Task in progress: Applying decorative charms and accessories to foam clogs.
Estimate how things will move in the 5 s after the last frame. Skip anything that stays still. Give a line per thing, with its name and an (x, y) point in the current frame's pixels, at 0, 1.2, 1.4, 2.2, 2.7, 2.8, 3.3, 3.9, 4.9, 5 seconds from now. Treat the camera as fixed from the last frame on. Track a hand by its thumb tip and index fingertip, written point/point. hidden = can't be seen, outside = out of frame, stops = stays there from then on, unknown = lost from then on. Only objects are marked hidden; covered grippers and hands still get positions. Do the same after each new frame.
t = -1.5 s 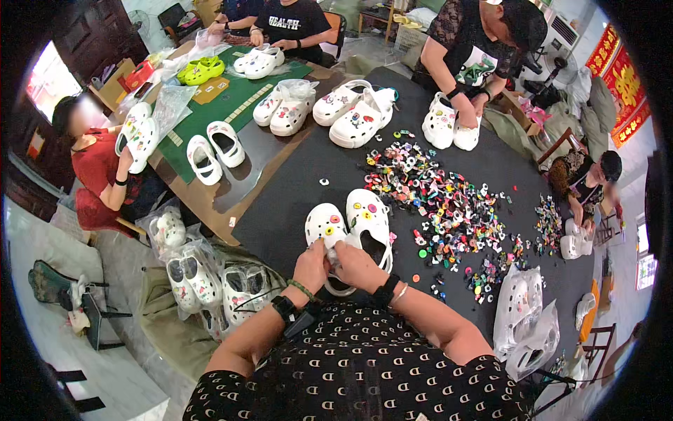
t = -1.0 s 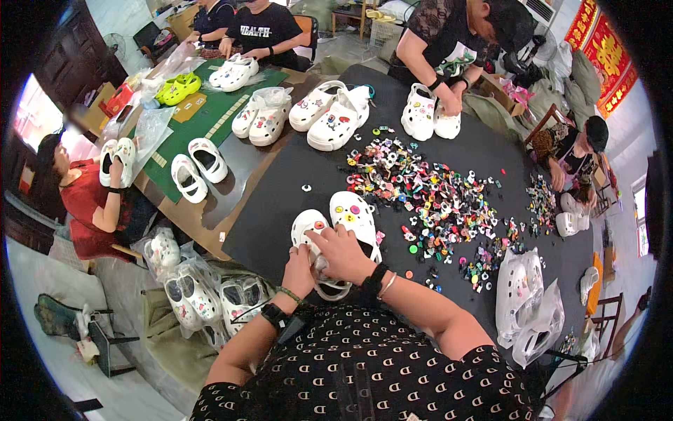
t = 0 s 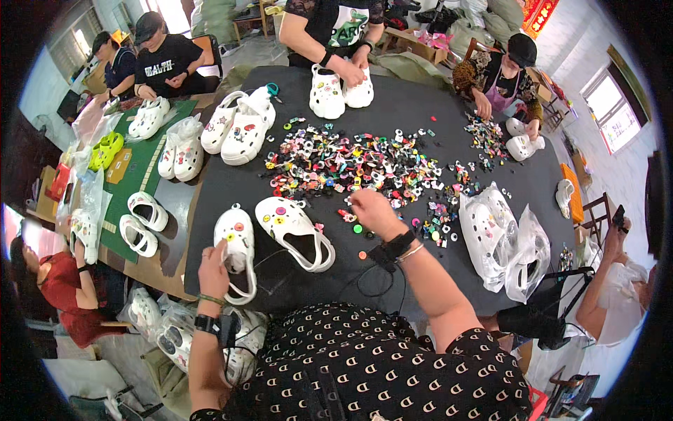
white foam clog with round charms: (293, 232) (293, 232) (275, 255) (281, 252) (281, 253) (279, 255) (280, 253) (277, 254) (281, 273) (281, 273)
small blue shoe charm: hidden hidden (363, 217) (291, 228) (271, 232) (267, 235) (271, 235) (273, 233) (294, 257) (294, 257)
left hand: (218, 265)/(224, 241) (251, 301)/(248, 295) (265, 292)/(257, 278) (260, 242)/(278, 245) (279, 258)/(273, 247) (278, 252)/(276, 249) (282, 245)/(284, 250) (281, 249)/(280, 251) (237, 250)/(223, 231) (240, 244)/(225, 238)
right hand: (354, 206)/(351, 203) (368, 224)/(368, 215) (367, 224)/(369, 216) (302, 230)/(300, 225) (283, 240)/(283, 234) (285, 239)/(286, 232) (288, 241)/(279, 206) (285, 241)/(284, 209) (374, 227)/(374, 224) (381, 212)/(381, 210)

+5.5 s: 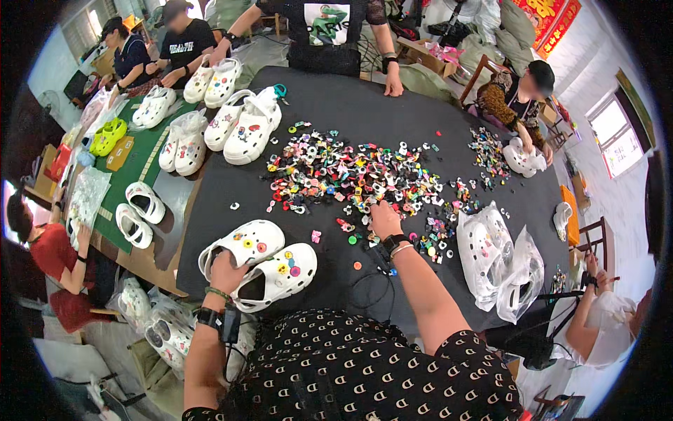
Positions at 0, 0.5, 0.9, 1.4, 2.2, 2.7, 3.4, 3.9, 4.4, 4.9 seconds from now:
white foam clog with round charms: (243, 246) (243, 248) (248, 248) (248, 251) (241, 256) (242, 249) (213, 248) (110, 207) (112, 220) (158, 196)
white foam clog with round charms: (277, 277) (277, 277) (277, 277) (277, 277) (277, 277) (277, 277) (244, 265) (131, 193) (114, 217) (121, 203)
white foam clog with balloon charms: (179, 340) (179, 340) (179, 340) (179, 340) (179, 340) (179, 340) (179, 340) (179, 340) (179, 340) (166, 332)
small blue shoe charm: (291, 262) (291, 262) (291, 262) (291, 262) (291, 262) (291, 262) (253, 240) hidden hidden hidden
small dark shoe charm: hidden (368, 206) (281, 223) (261, 229) (259, 230) (257, 231) hidden hidden hidden hidden
left hand: (246, 264)/(233, 255) (249, 243)/(240, 250) (253, 246)/(243, 251) (257, 252)/(246, 253) (257, 253)/(246, 255) (253, 275)/(232, 262) (221, 277)/(213, 278) (122, 220)/(119, 226) (140, 230)/(135, 228) (177, 332)/(160, 328)
right hand: (373, 220)/(375, 214) (369, 212)/(374, 206) (285, 226)/(284, 222) (266, 234)/(263, 229) (267, 232)/(260, 220) (308, 230)/(307, 221) (344, 257)/(341, 248) (346, 261)/(344, 250) (352, 259)/(349, 246) (357, 247)/(354, 237)

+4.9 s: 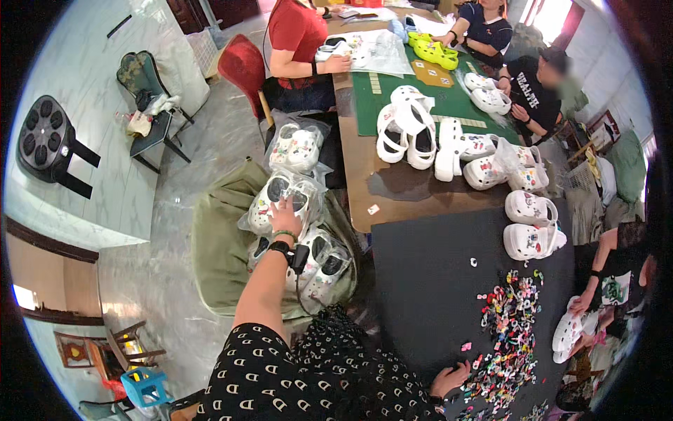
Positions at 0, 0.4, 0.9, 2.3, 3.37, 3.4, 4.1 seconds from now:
white foam clog with rainbow charm: (268, 203) (263, 202) (300, 205) (293, 191) (424, 309) (425, 308) (408, 307)
white foam clog with balloon charms: (298, 207) (296, 202) (324, 221) (324, 203) (463, 308) (464, 308) (448, 295)
clear plastic shoe bag with barcode: (282, 204) (275, 199) (318, 210) (313, 192) (449, 308) (449, 308) (431, 298)
left hand: (300, 217)/(295, 195) (294, 204)/(296, 183) (297, 204)/(298, 180) (277, 188)/(279, 187) (444, 341)/(454, 346) (446, 337)/(456, 341) (404, 276)/(407, 251)
right hand: (452, 370)/(461, 365) (451, 371)/(459, 365) (441, 371)/(452, 366) (440, 369)/(452, 364) (426, 358)/(429, 348) (426, 354)/(430, 344) (424, 332)/(426, 326)

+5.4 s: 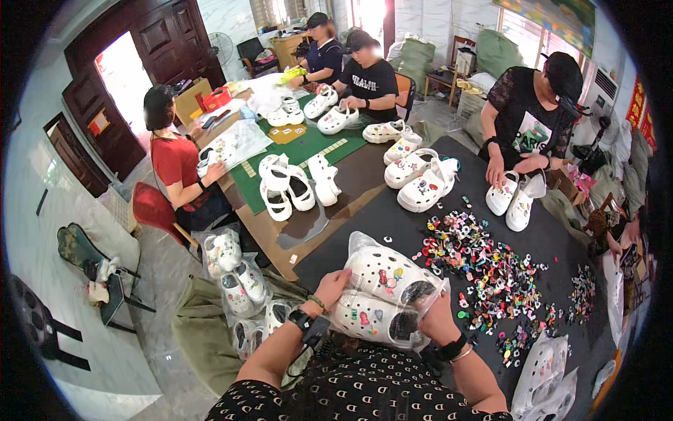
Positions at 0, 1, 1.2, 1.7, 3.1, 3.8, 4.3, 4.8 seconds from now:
white foam clog with rainbow charm: (374, 320) (387, 334) (388, 334) (392, 319) (404, 323) (407, 330) (403, 337) (410, 326)
white foam clog with balloon charms: (394, 278) (406, 290) (408, 291) (425, 278) (434, 280) (436, 288) (425, 294) (440, 285)
clear plastic shoe bag with barcode: (383, 295) (395, 306) (396, 306) (406, 286) (396, 283) (386, 281) (366, 287) (364, 274)
left hand: (349, 270)/(349, 274) (357, 256)/(355, 265) (343, 259)/(341, 271) (355, 283)/(347, 292) (358, 266)/(355, 268) (353, 258)/(352, 249) (359, 246)/(349, 244) (323, 249)/(324, 251)
right hand: (420, 314)/(417, 306) (437, 324)/(435, 321) (439, 327)/(435, 321) (441, 329)/(443, 323) (457, 331)/(454, 321) (457, 335)/(457, 328) (453, 342)/(451, 335) (456, 335)/(456, 326)

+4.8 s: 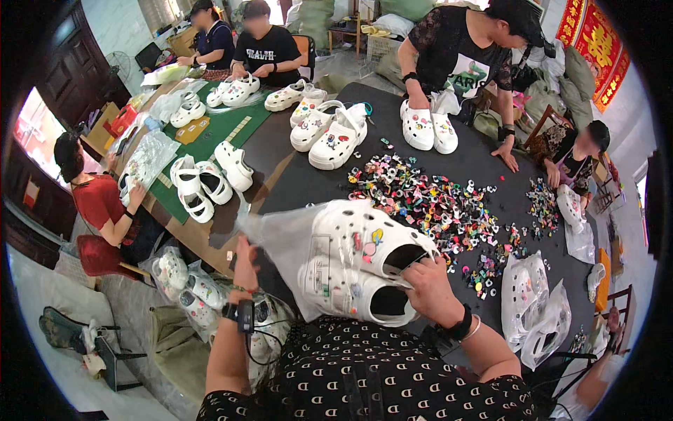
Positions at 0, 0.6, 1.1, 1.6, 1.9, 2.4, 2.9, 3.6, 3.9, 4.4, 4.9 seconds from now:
white foam clog with rainbow charm: (355, 294) (346, 291) (340, 279) (331, 276) (330, 277) (335, 307) (349, 291) (342, 279) (313, 275) stops
white foam clog with balloon charms: (373, 242) (367, 244) (367, 235) (367, 245) (365, 237) (340, 261) (367, 245) (367, 243) (364, 246) (357, 252) (348, 260)
clear plastic shoe bag with barcode: (298, 250) (296, 243) (290, 222) (293, 205) (292, 203) (279, 258) (240, 252) (276, 215) (337, 231) (362, 230) (295, 247)
left hand: (246, 240)/(251, 240) (266, 239)/(264, 242) (253, 233)/(252, 234) (273, 238)/(283, 249) (262, 224)/(268, 233) (290, 226)/(289, 220) (182, 236)/(183, 242) (204, 225)/(211, 223) (263, 241)/(271, 241) (343, 294)/(341, 242) (294, 246)/(293, 233)
right hand: (410, 289)/(405, 281) (391, 294)/(393, 287) (388, 283)/(392, 277) (377, 290)/(382, 286) (380, 289)/(384, 285) (388, 296)/(380, 291) (390, 289)/(393, 283) (351, 275)/(363, 260) (350, 277)/(365, 219) (367, 245)/(367, 223) (347, 291)/(339, 271)

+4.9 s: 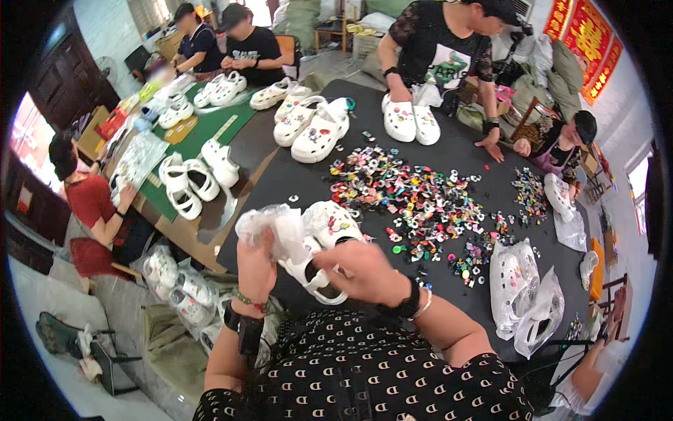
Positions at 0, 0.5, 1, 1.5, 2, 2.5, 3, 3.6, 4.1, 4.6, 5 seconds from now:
white foam clog with rainbow charm: (313, 272) (313, 272) (313, 272) (313, 272) (304, 257) (303, 256) (301, 252) (305, 262) (291, 239) (284, 236) (285, 236)
white foam clog with balloon charms: (335, 232) (335, 232) (335, 232) (335, 232) (335, 232) (335, 232) (335, 232) (327, 236) (322, 258) (328, 255) (348, 230)
clear plastic shoe bag with barcode: (276, 232) (295, 272) (321, 210) (331, 281) (319, 275) (320, 274) (320, 274) (315, 270) hidden hidden hidden
left hand: (275, 231)/(274, 218) (303, 252)/(306, 236) (314, 275)/(311, 267) (303, 278)/(300, 270) (315, 273)/(300, 255) (325, 273)/(295, 233) (309, 263)/(298, 235) (304, 263)/(303, 239) (279, 249)/(298, 233) (264, 239)/(276, 219) (318, 263)/(316, 253)
right hand: (326, 274)/(317, 252) (323, 271)/(287, 251) (334, 228)/(335, 190) (342, 279)/(332, 272) (320, 271)/(323, 263) (333, 269)/(313, 247) (316, 251)/(303, 234) (364, 253)/(373, 221) (325, 306)/(325, 285) (331, 307)/(327, 288) (390, 228)/(399, 223)

